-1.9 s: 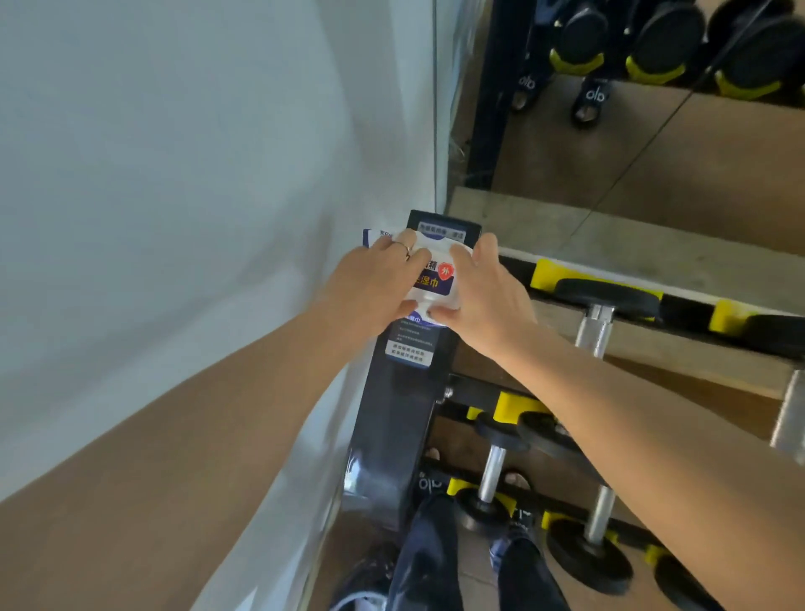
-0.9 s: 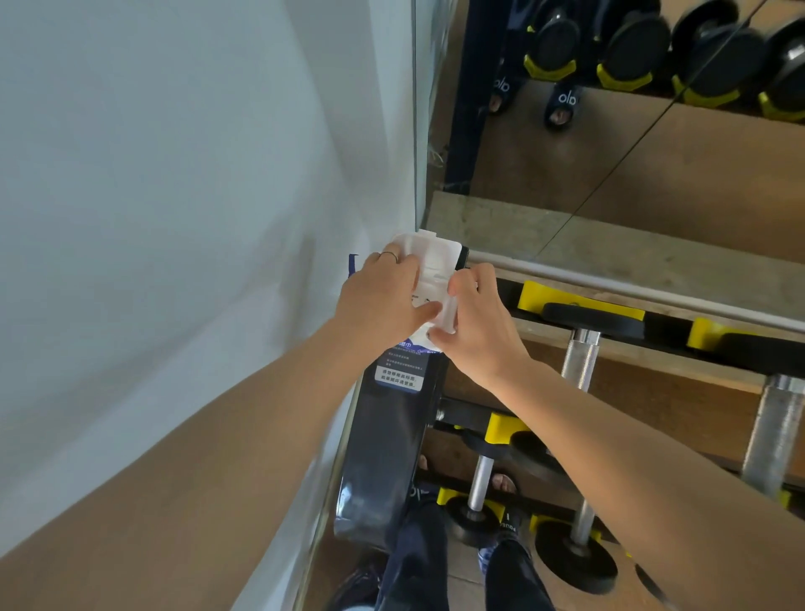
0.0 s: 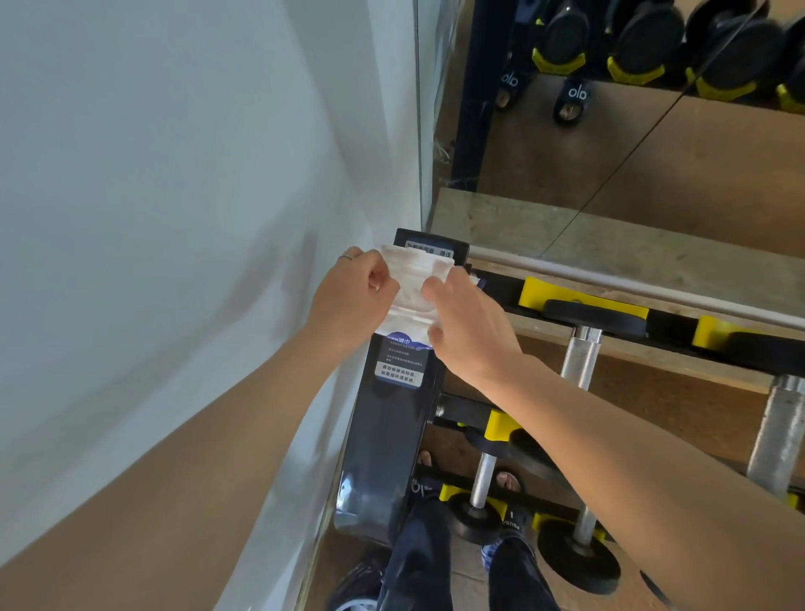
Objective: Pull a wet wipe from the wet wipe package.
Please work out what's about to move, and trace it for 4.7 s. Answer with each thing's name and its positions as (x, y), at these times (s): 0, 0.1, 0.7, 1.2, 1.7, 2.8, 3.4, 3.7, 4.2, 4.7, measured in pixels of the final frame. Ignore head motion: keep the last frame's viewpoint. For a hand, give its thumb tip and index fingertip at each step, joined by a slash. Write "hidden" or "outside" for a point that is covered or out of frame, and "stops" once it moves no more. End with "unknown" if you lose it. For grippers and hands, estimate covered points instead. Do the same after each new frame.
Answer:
white and blue wet wipe package: (407, 300) (406, 299) (409, 300) (411, 300) (410, 298) (403, 299) (405, 301) (401, 302) (412, 300) (423, 308)
white wet wipe: hidden hidden hidden hidden (413, 283) (376, 302) (350, 403) (353, 398) (367, 349) (471, 349)
left hand: (386, 280)/(384, 285) (378, 280)/(375, 283) (412, 280)/(405, 275) (399, 303)/(404, 285) (401, 272)/(401, 281) (376, 234)/(342, 249) (394, 335)/(425, 286) (400, 341)/(427, 299) (402, 308)/(402, 300) (441, 290)/(458, 258)
right hand: (433, 322)/(425, 286) (434, 317)/(420, 285) (422, 306)/(416, 287) (442, 318)/(428, 297) (409, 318)/(419, 276) (430, 345)/(427, 291) (448, 339)/(419, 296) (468, 324)/(446, 279) (431, 365)/(406, 308) (467, 353)/(464, 344)

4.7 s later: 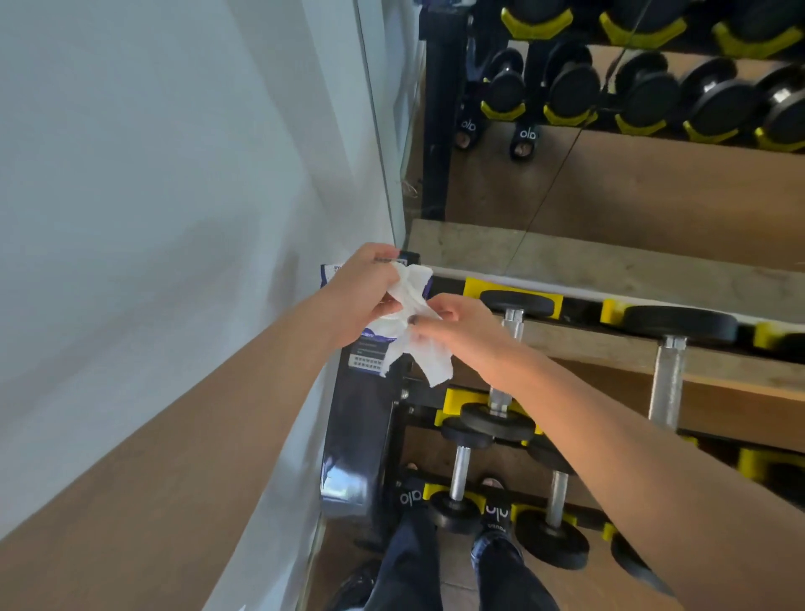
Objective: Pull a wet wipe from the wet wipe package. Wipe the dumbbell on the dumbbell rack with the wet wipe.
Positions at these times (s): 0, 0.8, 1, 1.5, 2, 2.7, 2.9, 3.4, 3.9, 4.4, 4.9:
white wet wipe: (414, 325) (496, 315) (504, 309) (511, 331) (523, 335) (518, 325) (509, 331) (519, 347) (552, 330) (499, 325) (513, 329)
left hand: (389, 282)/(402, 259) (474, 289)/(477, 275) (486, 280)/(476, 276) (496, 309)/(480, 266) (493, 333)/(486, 328) (492, 327)/(499, 291) (491, 340)/(492, 314) (496, 333)/(491, 336) (482, 303)/(493, 273) (486, 282)/(501, 280) (488, 287)/(503, 283)
right hand: (408, 324)/(408, 321) (505, 321)/(498, 309) (518, 311)/(510, 298) (533, 314)/(553, 257) (539, 328)/(534, 328) (537, 341)/(533, 286) (529, 346)/(522, 310) (532, 351)/(519, 326) (556, 339)/(539, 329) (505, 315)/(524, 314) (527, 322)/(507, 335)

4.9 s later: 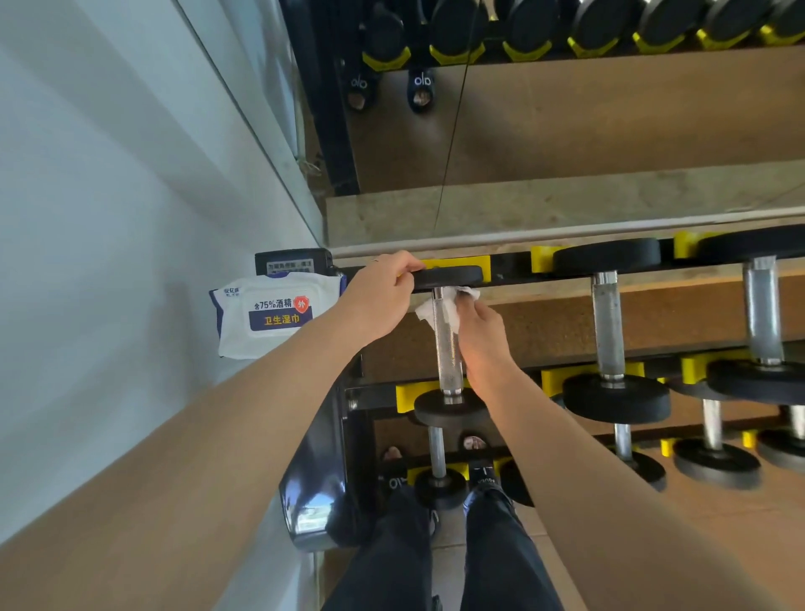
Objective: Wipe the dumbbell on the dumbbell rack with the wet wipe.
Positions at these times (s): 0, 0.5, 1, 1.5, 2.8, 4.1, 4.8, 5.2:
white wet wipe: (447, 306) (479, 310) (426, 320) (522, 292) (474, 318) (436, 406) (468, 375) (433, 399)
left hand: (407, 270)/(423, 261) (421, 269)/(422, 266) stops
right hand: (459, 295)/(442, 314) (487, 310)/(470, 309) (428, 327)/(425, 298) (540, 297)/(527, 292) (487, 316)/(468, 327) (440, 401)/(446, 412) (483, 371)/(471, 388) (434, 407)/(433, 409)

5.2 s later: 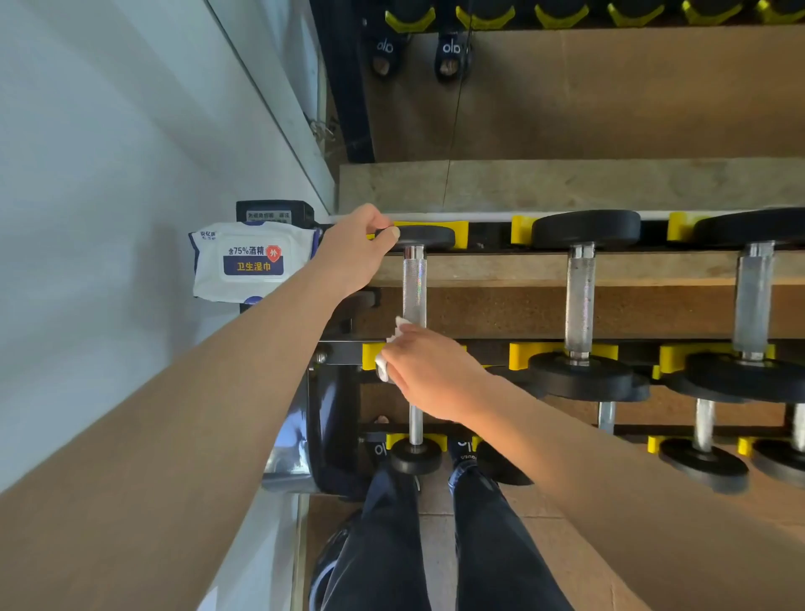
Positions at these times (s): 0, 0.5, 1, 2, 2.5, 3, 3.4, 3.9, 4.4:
white wet wipe: (389, 355) (424, 311) (392, 355) (527, 291) (598, 257) (542, 285) (553, 270) (625, 294) (599, 266)
left hand: (393, 224)/(388, 225) (394, 225)/(388, 223) (393, 224)/(390, 224) (537, 206)/(534, 167) (592, 211)/(600, 208) stops
right hand: (387, 363)/(389, 366) (438, 304)/(429, 309) (392, 362)/(392, 363) unknown

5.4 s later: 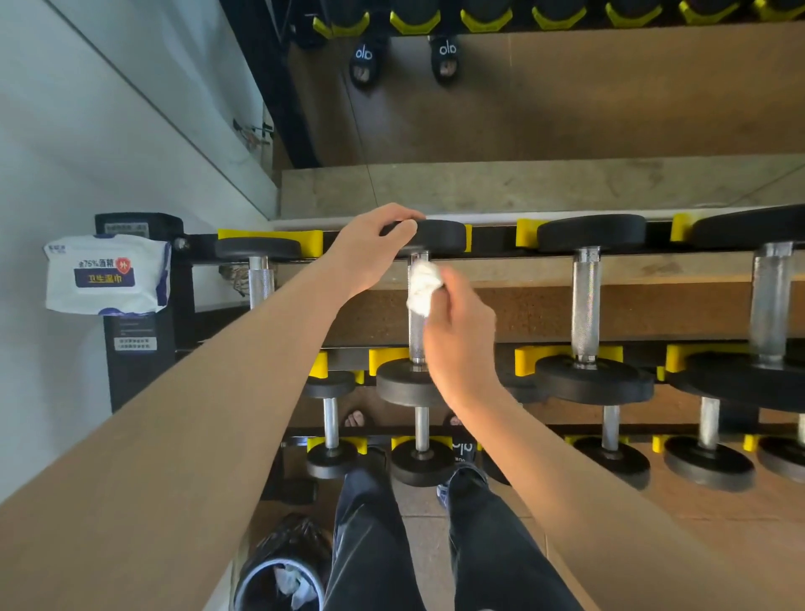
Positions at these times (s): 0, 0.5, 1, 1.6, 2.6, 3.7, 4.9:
white wet wipe: (423, 287) (460, 301) (433, 307) (455, 336) (450, 347) (456, 356) (443, 299)
right hand: (437, 289)/(420, 277) (489, 288)/(473, 279) (445, 306)/(426, 297) (465, 337)/(457, 337) (459, 349)/(453, 353) (466, 357)/(459, 365) (467, 295)/(448, 294)

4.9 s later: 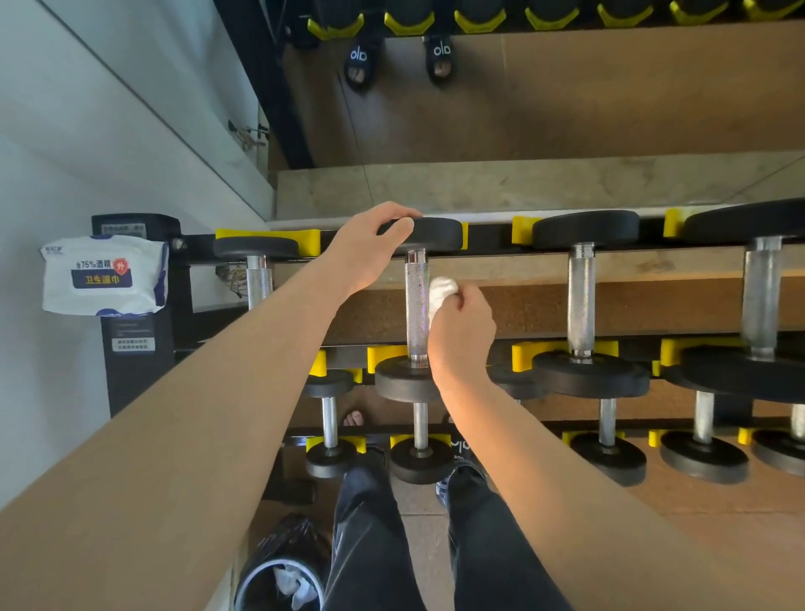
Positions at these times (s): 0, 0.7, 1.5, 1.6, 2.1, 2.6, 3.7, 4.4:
white wet wipe: (440, 296) (444, 325) (544, 294) (559, 297) (579, 290) (592, 272) (593, 257) hidden
left hand: (406, 218)/(418, 212) (407, 216)/(420, 211) (544, 252)/(541, 252) (556, 272)/(563, 272) (563, 268)/(567, 264) (582, 248)/(590, 255) (585, 200)/(589, 223) (587, 196)/(594, 218)
right hand: (464, 291)/(445, 291) (450, 323)/(444, 327) (579, 286)/(557, 269) (595, 287)/(566, 269) (596, 292)/(596, 256) (616, 262)/(618, 246) (590, 262)/(593, 245) (591, 272)/(565, 267)

